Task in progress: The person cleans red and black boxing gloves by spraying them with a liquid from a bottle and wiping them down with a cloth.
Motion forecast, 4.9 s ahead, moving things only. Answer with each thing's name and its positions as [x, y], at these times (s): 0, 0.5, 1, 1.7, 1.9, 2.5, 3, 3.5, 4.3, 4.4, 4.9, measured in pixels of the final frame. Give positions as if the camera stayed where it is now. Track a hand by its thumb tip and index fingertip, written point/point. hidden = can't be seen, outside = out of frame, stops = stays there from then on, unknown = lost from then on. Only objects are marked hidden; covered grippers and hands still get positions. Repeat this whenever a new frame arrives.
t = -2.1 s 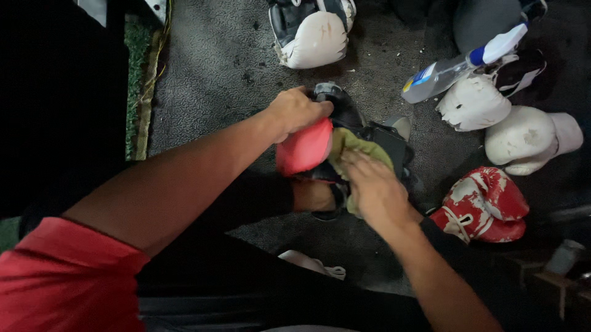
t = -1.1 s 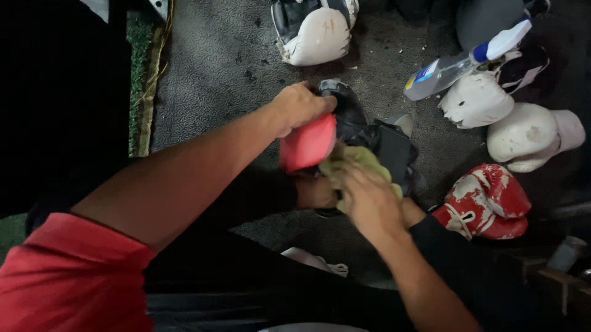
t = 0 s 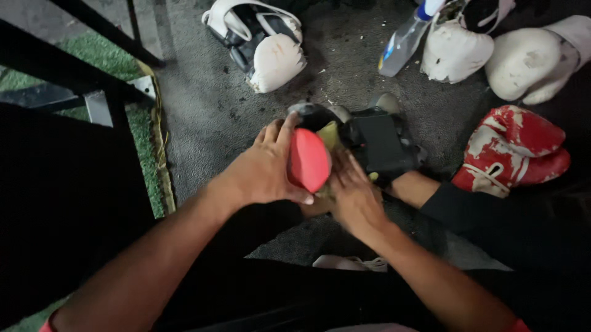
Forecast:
red and black boxing glove: [325, 155] [315, 155] [306, 153] [309, 149] [307, 148] [297, 141] [319, 156] [316, 155] [318, 152] [318, 151] [318, 156]
yellow-green cloth: [332, 148] [376, 133] [337, 151] [342, 173] [339, 171] [336, 165] [347, 201] [330, 192] [330, 197] [340, 200] [319, 119]
left hand: [317, 209]/[294, 121] [307, 201]/[281, 127] [297, 198]/[276, 128] [299, 200]/[280, 129] [297, 198]/[277, 128] [302, 188]/[273, 124] [318, 191]/[308, 127] [311, 188]/[293, 131] [322, 194]/[294, 134] [321, 188]/[292, 132] [323, 189]/[294, 136]
right hand: [315, 198]/[327, 173] [385, 122]/[390, 112] [324, 184]/[319, 170] [318, 201]/[302, 194] [323, 206]/[309, 193] [313, 186]/[302, 169] [334, 153]/[313, 123] [331, 189]/[320, 162] [340, 186]/[337, 162] [359, 185]/[353, 168] [326, 153]/[326, 124]

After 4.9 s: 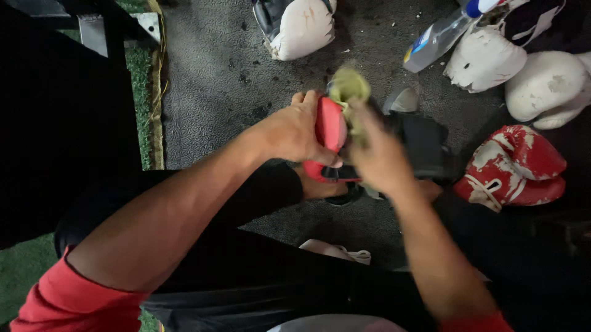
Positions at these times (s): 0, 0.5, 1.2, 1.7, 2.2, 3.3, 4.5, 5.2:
yellow-green cloth: [351, 97] [353, 142] [354, 164] [347, 163] [404, 124] [373, 131] [366, 131] [423, 91]
left hand: [341, 171]/[318, 111] [339, 169]/[319, 109] [337, 170]/[322, 104] [340, 172]/[320, 111] [340, 173]/[325, 106] [341, 172]/[327, 104] [345, 166]/[330, 102] unknown
right hand: [350, 135]/[356, 104] [352, 176]/[345, 153] [354, 168]/[349, 156] [349, 174]/[348, 163] [395, 117]/[400, 102] [362, 147]/[365, 128] [339, 164]/[341, 149] [492, 32]/outside

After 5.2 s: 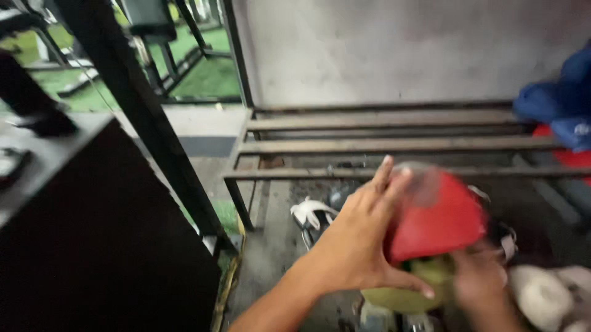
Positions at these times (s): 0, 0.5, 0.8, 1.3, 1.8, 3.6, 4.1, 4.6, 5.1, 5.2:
red and black boxing glove: [434, 221] [402, 189] [401, 180] [559, 190] [344, 173] [341, 221] [329, 206] [319, 195] [312, 186] [303, 189]
yellow-green cloth: [414, 288] [438, 247] [392, 250] [489, 226] [392, 245] hidden [317, 236] [331, 247] [347, 240] [342, 246]
left hand: [425, 301]/[406, 179] [422, 241]/[337, 166] [417, 229]/[337, 165] [571, 291]/[423, 159] [359, 238]/[310, 178] [268, 254]/[281, 211] unknown
right hand: [439, 253]/[444, 234] [423, 179]/[407, 144] [396, 209]/[383, 195] [483, 185]/[483, 173] [366, 186]/[357, 165] [289, 172]/[278, 195] [306, 254]/[279, 208] [337, 287]/[318, 239] [346, 272]/[324, 224] [361, 268]/[321, 235]

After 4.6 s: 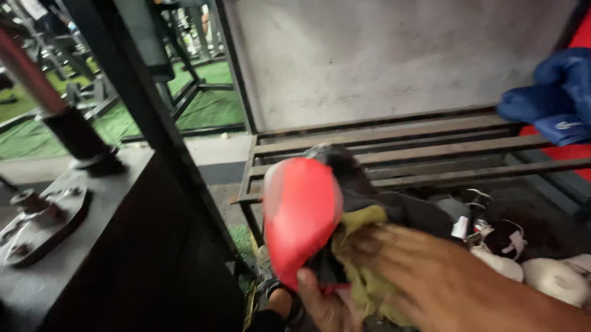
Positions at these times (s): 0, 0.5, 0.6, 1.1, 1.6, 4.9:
red and black boxing glove: [346, 215] [336, 207] [325, 211] [352, 219] [352, 209] [337, 222]
yellow-green cloth: [365, 263] [376, 255] [372, 261] [405, 274] [401, 271] hidden
right hand: [376, 300]/[350, 257] [380, 286]/[351, 242] [393, 280]/[351, 252] [386, 245]/[369, 194] [402, 243]/[368, 218] unknown

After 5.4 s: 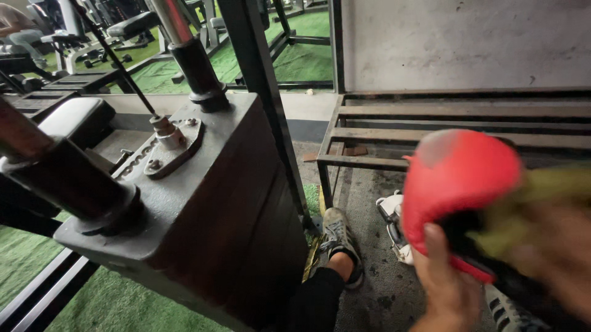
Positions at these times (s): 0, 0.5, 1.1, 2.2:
red and black boxing glove: [462, 198] [450, 195] [440, 186] [408, 185]
yellow-green cloth: [526, 212] [518, 227] [515, 223] [480, 221]
left hand: [428, 233]/[420, 196] [409, 242]/[407, 201] [396, 241]/[465, 209] [391, 236]/[416, 213]
right hand: [500, 268]/[482, 229] [506, 285]/[484, 258] [474, 292]/[462, 240] [457, 314]/[435, 248]

